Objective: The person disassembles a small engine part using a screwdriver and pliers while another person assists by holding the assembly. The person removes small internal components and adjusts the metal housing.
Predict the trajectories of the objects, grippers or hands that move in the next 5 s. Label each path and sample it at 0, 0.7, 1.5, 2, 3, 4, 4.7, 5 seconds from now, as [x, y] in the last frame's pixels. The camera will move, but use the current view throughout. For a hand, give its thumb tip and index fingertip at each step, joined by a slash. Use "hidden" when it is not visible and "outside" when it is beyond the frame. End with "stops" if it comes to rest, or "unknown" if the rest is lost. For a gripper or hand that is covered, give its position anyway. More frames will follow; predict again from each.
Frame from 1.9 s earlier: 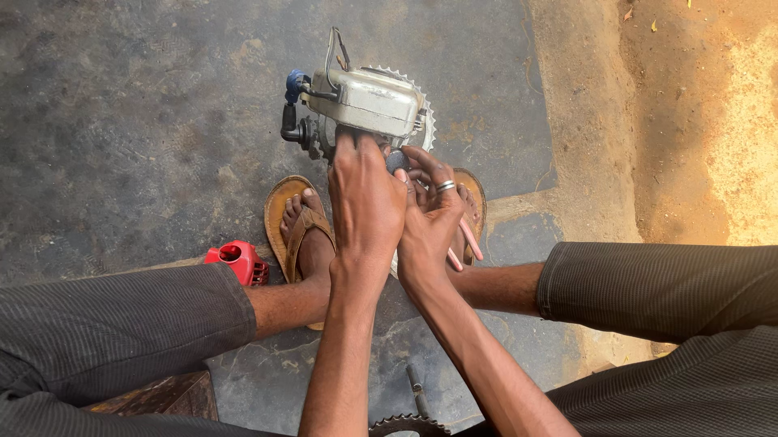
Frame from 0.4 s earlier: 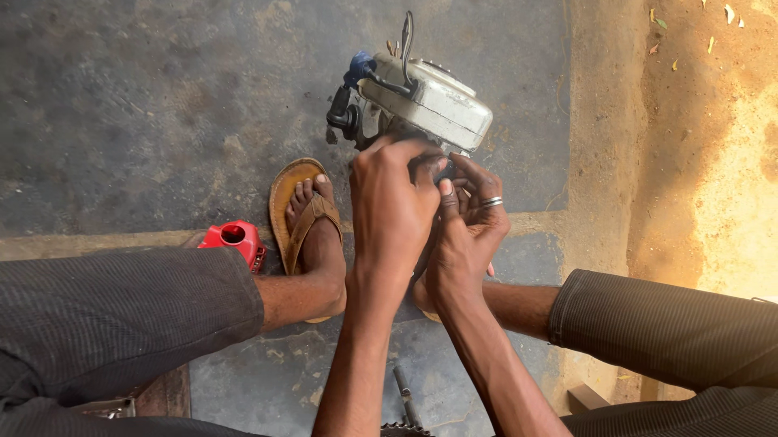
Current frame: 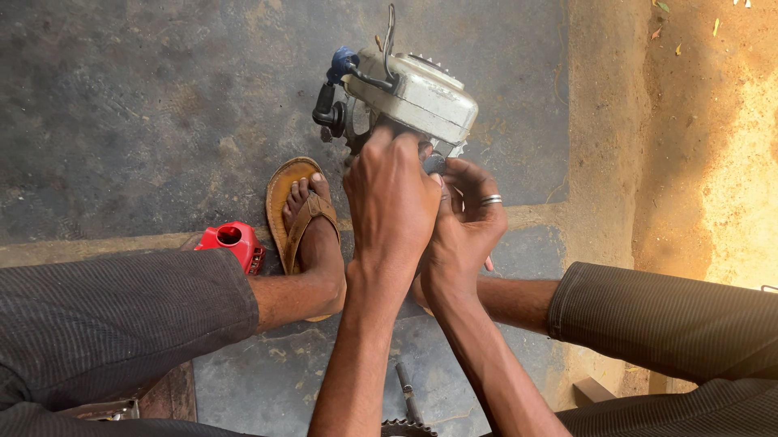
small engine with white tank: [399, 114] [402, 113] [411, 112] [414, 112] [410, 107] [419, 117] [438, 128] [444, 126]
left hand: [423, 170]/[415, 148] [429, 170]/[412, 150] [434, 174]/[411, 153] [423, 175]/[407, 155] [430, 171]/[411, 150] [420, 154]/[430, 148] [396, 155]/[404, 141] [408, 152]/[402, 143]
right hand: [434, 184]/[451, 160] [427, 181]/[444, 154] [433, 175]/[449, 150] [429, 177]/[446, 155] [428, 175]/[444, 148] [448, 187]/[440, 170] [404, 194]/[423, 163] [401, 189]/[431, 162]

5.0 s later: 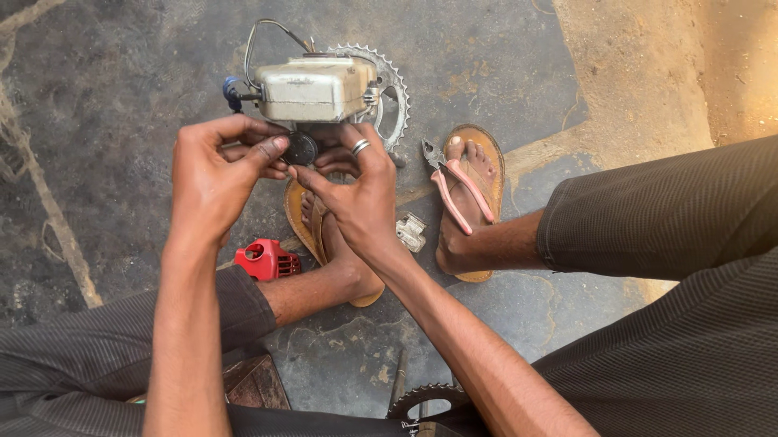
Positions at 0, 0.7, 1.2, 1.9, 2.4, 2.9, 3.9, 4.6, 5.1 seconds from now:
small engine with white tank: [310, 106] [286, 105] [285, 102] [285, 103] [290, 102] [279, 108] [274, 115] hidden hidden
pink-handled pliers: [453, 183] [453, 183] [453, 183] [453, 183] [453, 183] [423, 173] [461, 119] hidden hidden
left hand: [285, 139]/[285, 133] [261, 163]/[285, 135] [278, 157]/[289, 129] [291, 156]/[304, 122] [298, 171]/[305, 150] [321, 162]/[299, 120] [314, 230]/[304, 193] outside outside
right hand: [294, 172]/[315, 140] [286, 169]/[300, 134] [301, 158]/[311, 135] [297, 145]/[307, 129] [312, 145]/[325, 122] [411, 181]/[437, 140] [463, 168]/[461, 119] [461, 187]/[475, 167] unknown

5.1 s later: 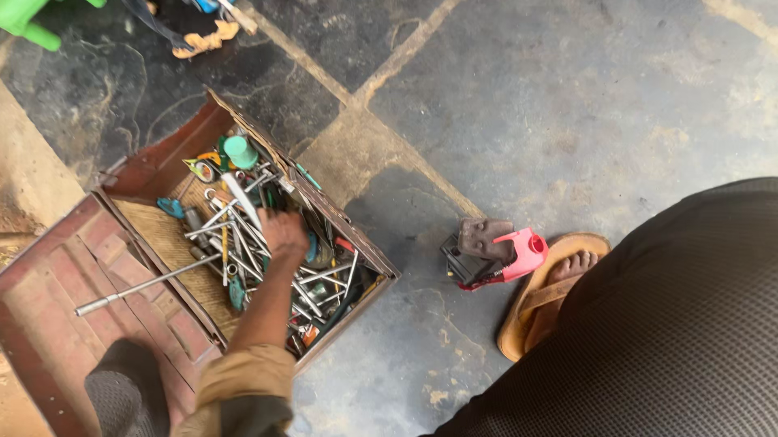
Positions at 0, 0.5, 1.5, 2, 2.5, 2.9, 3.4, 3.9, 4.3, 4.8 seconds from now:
left hand: [294, 232]/[290, 231] [285, 222]/[278, 204] unknown

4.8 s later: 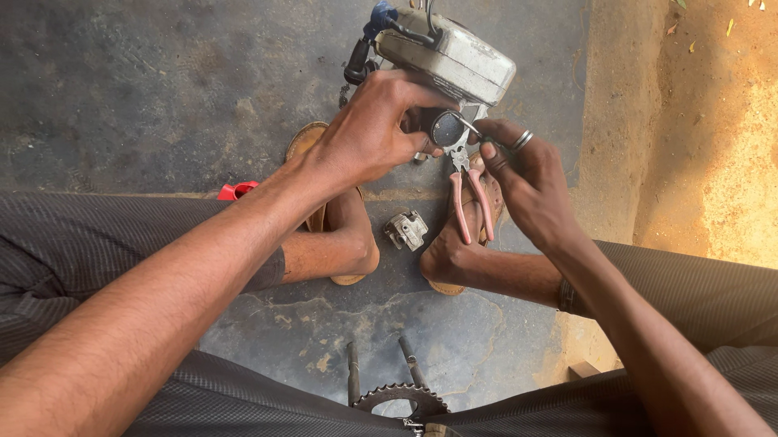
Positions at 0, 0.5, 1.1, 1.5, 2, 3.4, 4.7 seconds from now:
small engine with white tank: [435, 75] [437, 76] [444, 78] [446, 79] [443, 87] [464, 112] [435, 96]
thin green-handled screwdriver: [481, 136] [482, 131] [466, 133] [477, 145] [465, 133] hidden hidden
left hand: [436, 140]/[456, 111] [440, 147]/[444, 105] [428, 138]/[448, 94] [422, 141]/[446, 97] [431, 151]/[442, 101] [450, 161]/[471, 140] [450, 159]/[466, 129]
right hand: [481, 148]/[469, 130] [479, 140]/[469, 127] [472, 152]/[479, 155] [475, 150]/[466, 145] [466, 134]/[460, 130] [461, 178]/[494, 161] [453, 162]/[484, 142]

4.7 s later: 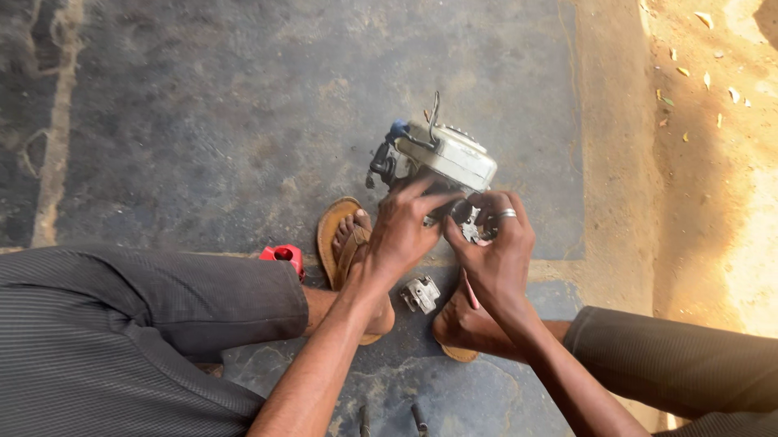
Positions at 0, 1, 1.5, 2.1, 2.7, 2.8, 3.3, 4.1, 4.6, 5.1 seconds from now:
thin green-handled screwdriver: hidden hidden hidden [515, 215] [463, 219] [460, 206] [446, 193] hidden hidden hidden
left hand: [450, 218]/[461, 194] [447, 214]/[465, 191] [448, 216]/[465, 191] [447, 218]/[453, 185] [410, 196]/[420, 165] [410, 196]/[419, 164] [410, 200]/[420, 167] [408, 200]/[428, 174] [409, 201]/[431, 179] [417, 206]/[432, 178]
right hand: [450, 220]/[474, 204] [446, 217]/[470, 201] [443, 216]/[469, 203] [464, 207]/[462, 199] [443, 206]/[450, 197] [450, 204]/[452, 197] [453, 208]/[451, 190] [472, 212]/[447, 182] [484, 209]/[453, 191] [488, 204]/[456, 192]

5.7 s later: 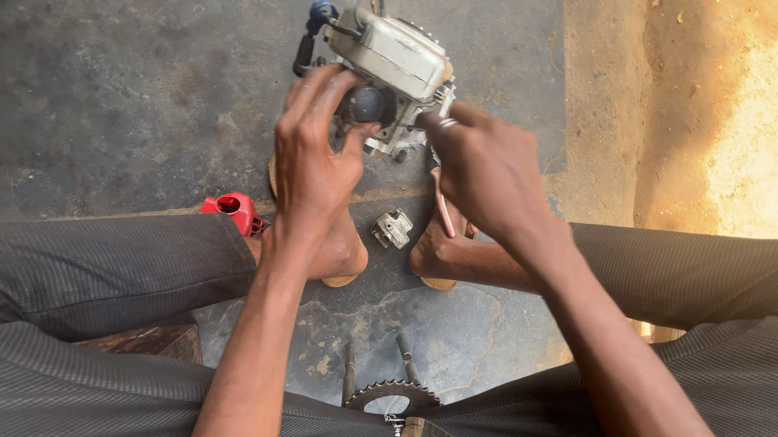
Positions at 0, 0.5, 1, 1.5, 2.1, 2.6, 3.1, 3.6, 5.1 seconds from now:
thin green-handled screwdriver: hidden [414, 130] [408, 129] [415, 145] [421, 141] [407, 116] [417, 139] [397, 114] hidden
left hand: [369, 125]/[359, 80] [380, 132]/[380, 90] [377, 131]/[385, 90] [371, 126]/[388, 85] [375, 126]/[387, 85] [370, 126]/[382, 87] [372, 122]/[374, 80] [380, 130]/[392, 84] [364, 117]/[404, 106]
right hand: [443, 143]/[422, 124] [414, 137]/[415, 125] [412, 133]/[410, 123] [412, 130]/[411, 120] [412, 122]/[410, 115] [413, 120]/[404, 123] [406, 122]/[405, 128] [419, 121]/[409, 119] [444, 162]/[427, 145]

